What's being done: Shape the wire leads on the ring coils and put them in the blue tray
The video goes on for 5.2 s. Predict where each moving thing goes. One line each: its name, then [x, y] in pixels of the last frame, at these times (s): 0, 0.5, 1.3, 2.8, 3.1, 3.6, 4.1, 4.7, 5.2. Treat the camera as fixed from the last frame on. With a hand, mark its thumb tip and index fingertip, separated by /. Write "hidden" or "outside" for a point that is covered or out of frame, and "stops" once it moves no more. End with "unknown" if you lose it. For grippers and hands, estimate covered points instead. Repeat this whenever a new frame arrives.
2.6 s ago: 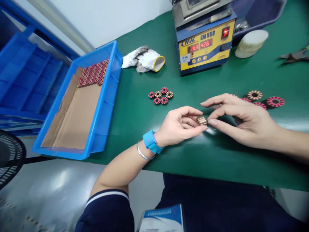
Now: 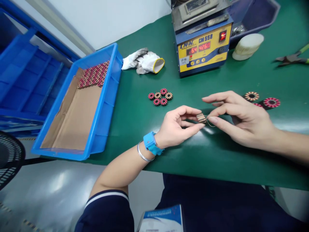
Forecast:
copper-wound ring coil: [201, 119] [202, 119] [200, 118] [202, 121] [202, 121] [200, 118] [198, 122] [195, 126] [193, 128]
left hand: [212, 130]/[200, 116] [205, 129]/[202, 116] [207, 124]/[201, 112] [211, 130]/[204, 120] [211, 132]/[205, 120] [211, 130]/[201, 115] [212, 131]/[200, 120] [205, 135]/[205, 126] [211, 135]/[203, 131]
right hand: [209, 120]/[208, 120] [216, 113]/[219, 121] [207, 120]/[206, 118] [209, 122]/[208, 120] [209, 120]/[210, 122] [213, 121]/[201, 122] [210, 122]/[204, 124] [214, 128]/[209, 128] [213, 129]/[210, 132]

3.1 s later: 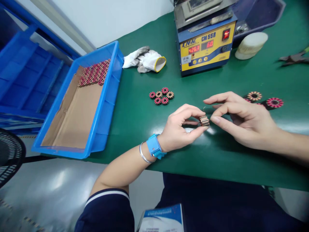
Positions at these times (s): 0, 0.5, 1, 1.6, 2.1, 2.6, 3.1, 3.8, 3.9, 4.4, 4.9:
copper-wound ring coil: [204, 121] [202, 118] [199, 121] [196, 125] [195, 128] [193, 128] [192, 126] [189, 119] [189, 119] [189, 120] [192, 124]
left hand: [212, 132]/[207, 120] [213, 129]/[203, 115] [214, 131]/[202, 119] [207, 135]/[207, 125] [212, 135]/[204, 130] [208, 130]/[203, 133] [211, 129]/[203, 129] [215, 119]/[198, 121] [215, 118]/[198, 122] [208, 120]/[199, 123] [210, 127]/[202, 130]
right hand: [210, 120]/[212, 122] [215, 121]/[203, 122] [212, 122]/[206, 124] [217, 128]/[210, 128] [215, 129]/[212, 132] [215, 129]/[215, 132] [209, 126]/[210, 130] [208, 123]/[200, 120] [208, 123]/[201, 120] [209, 123]/[205, 121] [211, 128]/[207, 127]

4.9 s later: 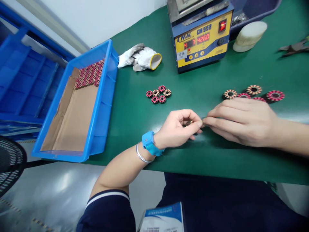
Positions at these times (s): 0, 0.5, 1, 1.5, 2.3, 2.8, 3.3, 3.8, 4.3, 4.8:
copper-wound ring coil: [190, 122] [188, 123] [187, 123] [188, 123] [190, 126] [190, 125] [187, 121] [191, 118] [199, 113] [196, 112]
left hand: [208, 124]/[200, 127] [205, 125]/[198, 126] [203, 124]/[199, 127] [203, 123]/[199, 127] [203, 125]/[199, 131] [204, 126]/[199, 130] [207, 122]/[198, 124] [195, 122]/[196, 103] [203, 115]/[192, 87] [206, 118]/[187, 83]
right hand: [210, 125]/[205, 124] [210, 125]/[205, 126] [206, 127]/[206, 124] [205, 128]/[208, 125] [204, 125]/[210, 128] [205, 124]/[210, 128] [216, 115]/[221, 121] [203, 122]/[201, 124] [207, 118]/[206, 116] [206, 117]/[215, 126]

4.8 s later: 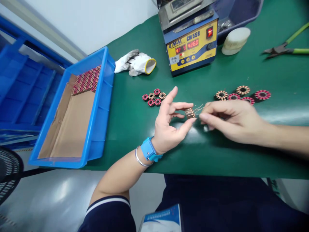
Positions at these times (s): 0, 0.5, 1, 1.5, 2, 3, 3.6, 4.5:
copper-wound ring coil: [190, 113] [192, 115] [236, 93] stops
red-wound ring coil: [151, 102] [151, 102] [151, 102] [145, 103] [182, 109] [194, 117] [193, 114] [191, 116]
left hand: [199, 120]/[180, 87] [200, 122]/[180, 87] [188, 121]/[189, 98] [157, 107]/[148, 105] [192, 116]/[181, 107] [204, 131]/[196, 114] [200, 119]/[192, 111] [202, 125]/[192, 114]
right hand: [199, 118]/[208, 127] [212, 104]/[218, 108] [197, 126]/[190, 106] [205, 114]/[196, 105] [194, 129]/[189, 110] [205, 109]/[207, 115] [200, 117]/[205, 121] [201, 126]/[203, 126]

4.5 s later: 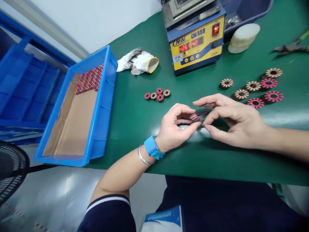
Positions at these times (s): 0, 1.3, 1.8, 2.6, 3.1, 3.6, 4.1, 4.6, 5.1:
left hand: [206, 126]/[195, 115] [203, 125]/[201, 120] [202, 123]/[196, 106] [208, 129]/[200, 116] [202, 125]/[199, 115] [202, 125]/[202, 117] [202, 126]/[202, 111] [205, 127]/[199, 116] [207, 128]/[202, 119]
right hand: [204, 127]/[206, 128] [201, 120]/[204, 123] [202, 117]/[202, 118] [204, 120]/[204, 119] [210, 105]/[213, 111] [222, 97]/[222, 106] [203, 116]/[204, 118] [206, 127]/[207, 129] [204, 118]/[204, 120]

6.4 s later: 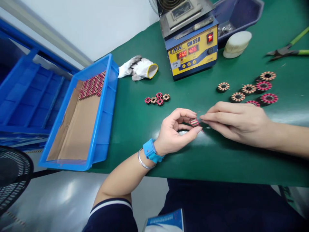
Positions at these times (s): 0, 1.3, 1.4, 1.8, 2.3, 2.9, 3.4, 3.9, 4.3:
red-wound ring coil: [194, 122] [187, 130] [187, 130] [186, 129] [180, 122] [180, 122] [179, 122] [181, 123] [183, 127]
left hand: [204, 130]/[195, 120] [202, 132]/[198, 135] [201, 131]/[197, 135] [200, 130]/[196, 133] [194, 118]/[190, 120] [193, 117]/[190, 121] [193, 117]/[190, 122] [196, 121]/[192, 125] [197, 125]/[194, 130]
right hand: [206, 123]/[198, 124] [205, 131]/[208, 134] [207, 128]/[209, 133] [203, 128]/[206, 132] [200, 121]/[191, 120] [199, 122]/[190, 118] [200, 124]/[194, 121] [200, 123]/[193, 125] [202, 126]/[199, 128]

